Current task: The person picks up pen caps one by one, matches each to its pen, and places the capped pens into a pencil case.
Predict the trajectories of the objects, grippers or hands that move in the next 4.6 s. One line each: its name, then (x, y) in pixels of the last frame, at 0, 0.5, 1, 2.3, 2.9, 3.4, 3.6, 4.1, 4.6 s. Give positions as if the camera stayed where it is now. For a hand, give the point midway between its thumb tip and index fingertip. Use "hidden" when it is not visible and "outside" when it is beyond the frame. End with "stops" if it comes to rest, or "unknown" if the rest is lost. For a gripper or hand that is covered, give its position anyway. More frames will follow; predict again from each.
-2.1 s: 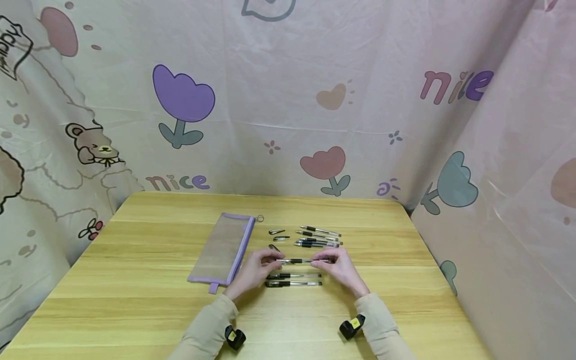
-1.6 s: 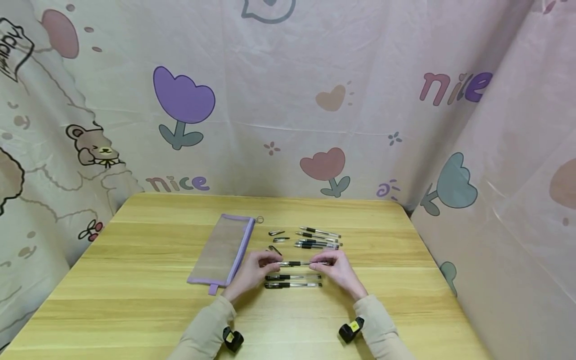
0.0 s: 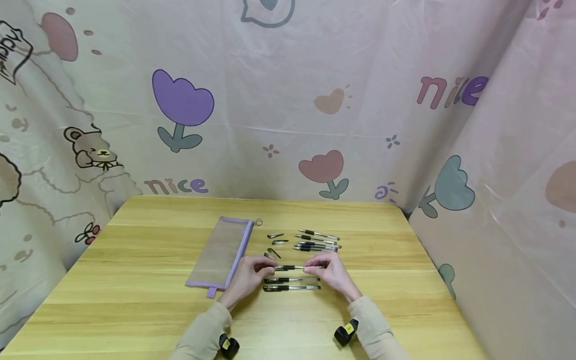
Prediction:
left hand: (271, 271) (269, 270) (260, 261) (269, 266) (262, 264) (264, 271) (265, 273) (265, 274) (265, 269)
right hand: (298, 272) (297, 272) (294, 262) (296, 267) (307, 264) (308, 273) (309, 275) (309, 277) (314, 264)

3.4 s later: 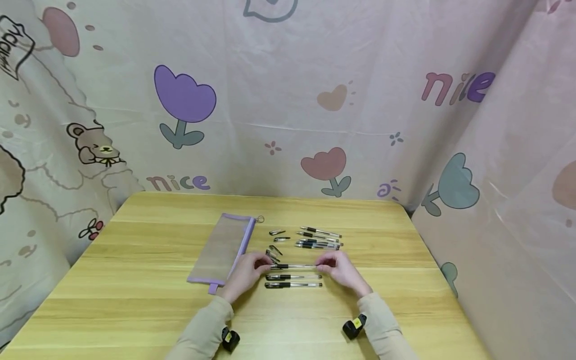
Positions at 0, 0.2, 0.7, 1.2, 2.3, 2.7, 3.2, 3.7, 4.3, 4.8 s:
right hand: (310, 270) (311, 273) (311, 274) (316, 262) (314, 250) (314, 250) (314, 251) (315, 252) stops

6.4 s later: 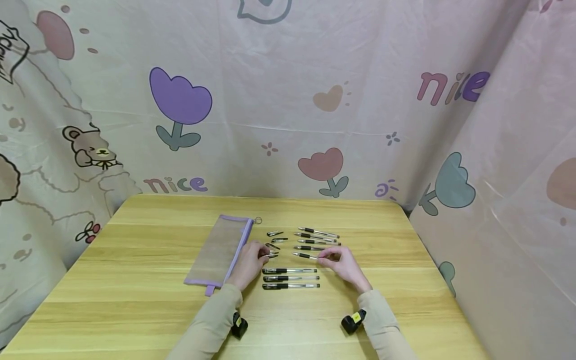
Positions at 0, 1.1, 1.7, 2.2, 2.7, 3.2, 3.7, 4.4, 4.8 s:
clear pen with black grip: (314, 257) (314, 257) (314, 251) (310, 252) (308, 252) (306, 254) (302, 256) stops
right hand: (313, 263) (314, 262) (313, 256) (309, 254) (307, 256) (305, 256) (302, 258) (299, 259) (298, 260)

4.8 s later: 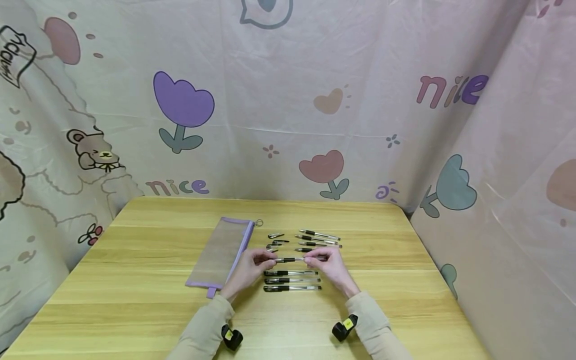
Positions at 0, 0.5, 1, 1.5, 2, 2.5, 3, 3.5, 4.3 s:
right hand: (299, 262) (299, 263) (303, 260) (308, 258) (310, 262) (309, 266) stops

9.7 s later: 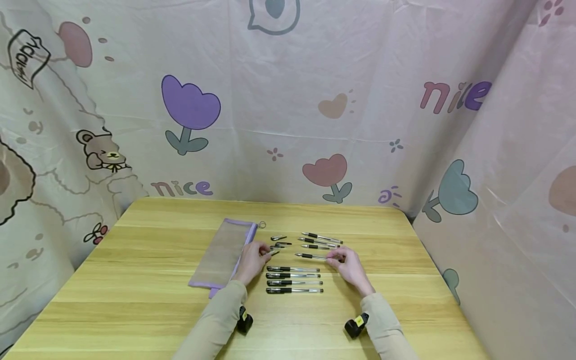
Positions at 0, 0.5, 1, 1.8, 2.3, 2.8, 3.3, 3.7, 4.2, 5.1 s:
clear pen with black grip: (317, 257) (316, 256) (314, 256) (311, 257) (310, 258) (307, 258) (303, 257) stops
clear pen cap with black clip: (272, 253) (273, 252) (276, 256) (282, 257) (283, 258) (285, 258) (282, 257) stops
left hand: (264, 256) (265, 255) (269, 258) (273, 259) stops
right hand: (322, 262) (322, 261) (319, 261) (315, 262) (314, 262) (312, 262) (308, 261) stops

